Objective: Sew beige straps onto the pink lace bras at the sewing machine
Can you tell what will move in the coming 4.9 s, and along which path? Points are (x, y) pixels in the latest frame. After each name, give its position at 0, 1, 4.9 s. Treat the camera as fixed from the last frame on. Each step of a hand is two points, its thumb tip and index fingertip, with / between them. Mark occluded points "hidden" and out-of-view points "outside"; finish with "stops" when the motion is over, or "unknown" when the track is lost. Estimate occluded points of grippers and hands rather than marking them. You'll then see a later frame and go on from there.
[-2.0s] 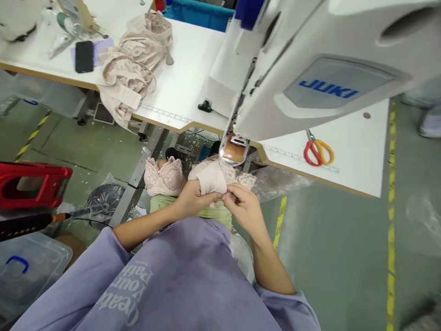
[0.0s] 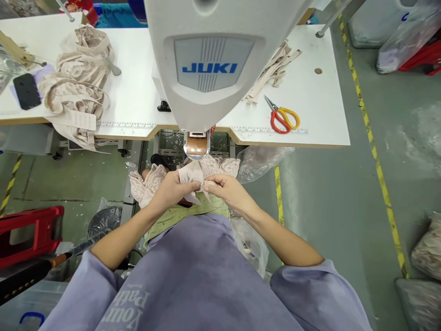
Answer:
pink lace bra: (200, 175) (182, 159) (189, 156)
left hand: (201, 185)/(196, 188) (189, 183)/(194, 158) (194, 166)/(191, 142)
right hand: (203, 187)/(200, 187) (206, 148)/(213, 152) (200, 113)/(201, 111)

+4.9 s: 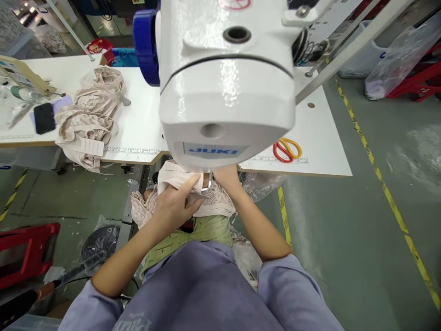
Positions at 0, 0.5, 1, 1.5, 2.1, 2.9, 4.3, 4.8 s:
pink lace bra: (193, 188) (202, 203) (205, 205) (219, 219) (212, 216) (213, 220) (228, 212) (228, 212)
left hand: (198, 199)/(195, 175) (224, 248)/(211, 210) (217, 252)/(205, 210) (200, 239)/(205, 230) (198, 245)/(199, 236) (198, 249)/(204, 243) (194, 190)/(197, 190) (200, 194)/(197, 196)
right hand: (204, 150)/(205, 146) (215, 207)/(210, 208) (220, 215)/(213, 214) (267, 224)/(263, 228) unknown

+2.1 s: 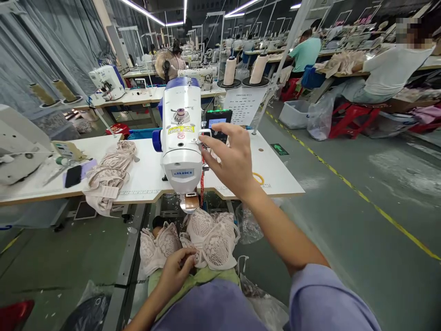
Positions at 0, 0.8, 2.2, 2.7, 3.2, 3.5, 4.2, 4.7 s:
pink lace bra: (209, 242) (208, 241) (218, 230) stops
red thread snips on a ribbon: hidden hidden hidden (206, 243) (197, 228) (207, 223) (211, 206) (200, 200)
left hand: (194, 255)/(197, 254) (193, 250)/(198, 250) (187, 205)/(188, 205) (191, 207)/(190, 210) (191, 214)/(191, 218) (185, 198)/(185, 205) (187, 194)/(184, 201) (189, 197)/(184, 202)
right hand: (205, 148)/(198, 141) (201, 182)/(200, 186) unknown

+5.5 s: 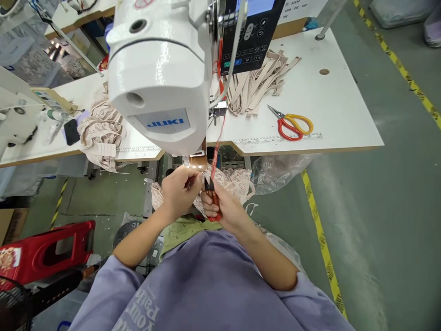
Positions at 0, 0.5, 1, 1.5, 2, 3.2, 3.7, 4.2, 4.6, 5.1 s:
pink lace bra: (231, 188) (231, 188) (231, 188) (231, 188) (231, 188) (231, 188) (231, 188) (226, 198) (245, 214) (217, 216)
red thread snips on a ribbon: (212, 198) (232, 187) hidden hidden hidden hidden (221, 163) (221, 163) (221, 163) hidden
left hand: (198, 175)/(197, 184) (193, 166)/(194, 176) (191, 158)/(189, 174) (192, 157)/(190, 173) (196, 156)/(188, 171) (186, 149)/(185, 147) (186, 185)/(181, 182) (202, 217)/(203, 216) (234, 213)/(239, 203) (221, 210)/(219, 215)
right hand: (214, 179)/(208, 195) (233, 174)/(229, 175) (257, 188)/(258, 182) (247, 182)/(245, 179) (202, 155)/(194, 156) (219, 161)/(216, 163) (254, 167)/(253, 165) (245, 196)/(246, 197) (262, 205)/(265, 202) (224, 213)/(227, 212)

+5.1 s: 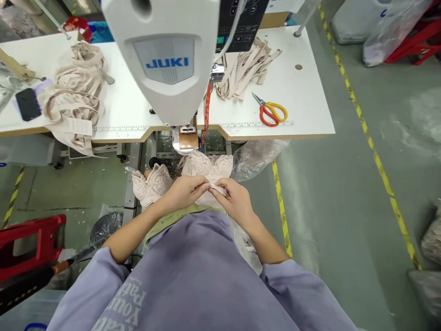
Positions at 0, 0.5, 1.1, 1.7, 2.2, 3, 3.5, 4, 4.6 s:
pink lace bra: (208, 184) (203, 188) (203, 190) (200, 191) (197, 189) (196, 189) (201, 190) (198, 188) (187, 188)
left hand: (208, 185)/(206, 191) (199, 196)/(202, 196) (197, 191)/(197, 194) (196, 191)/(197, 196) (194, 189)/(195, 200) (193, 194)/(190, 201) (191, 191)/(197, 186) (191, 190)/(192, 193) (176, 194)/(200, 193)
right hand: (211, 189)/(214, 188) (209, 192)/(207, 193) (203, 193)/(203, 193) (200, 195)/(205, 199) (201, 191)/(196, 192) (196, 192)/(193, 193) (195, 191)/(195, 193) (193, 194)/(191, 189) (196, 174)/(198, 182)

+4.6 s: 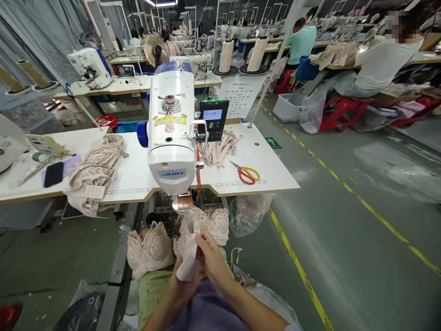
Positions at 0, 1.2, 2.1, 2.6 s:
pink lace bra: (189, 248) (181, 217) (182, 216) (186, 217)
left hand: (178, 256)/(201, 254) (190, 234)/(189, 211) (187, 227)/(189, 207) (183, 223)/(186, 207)
right hand: (196, 234)/(199, 242) (191, 202)/(194, 197) (188, 199)/(193, 192) unknown

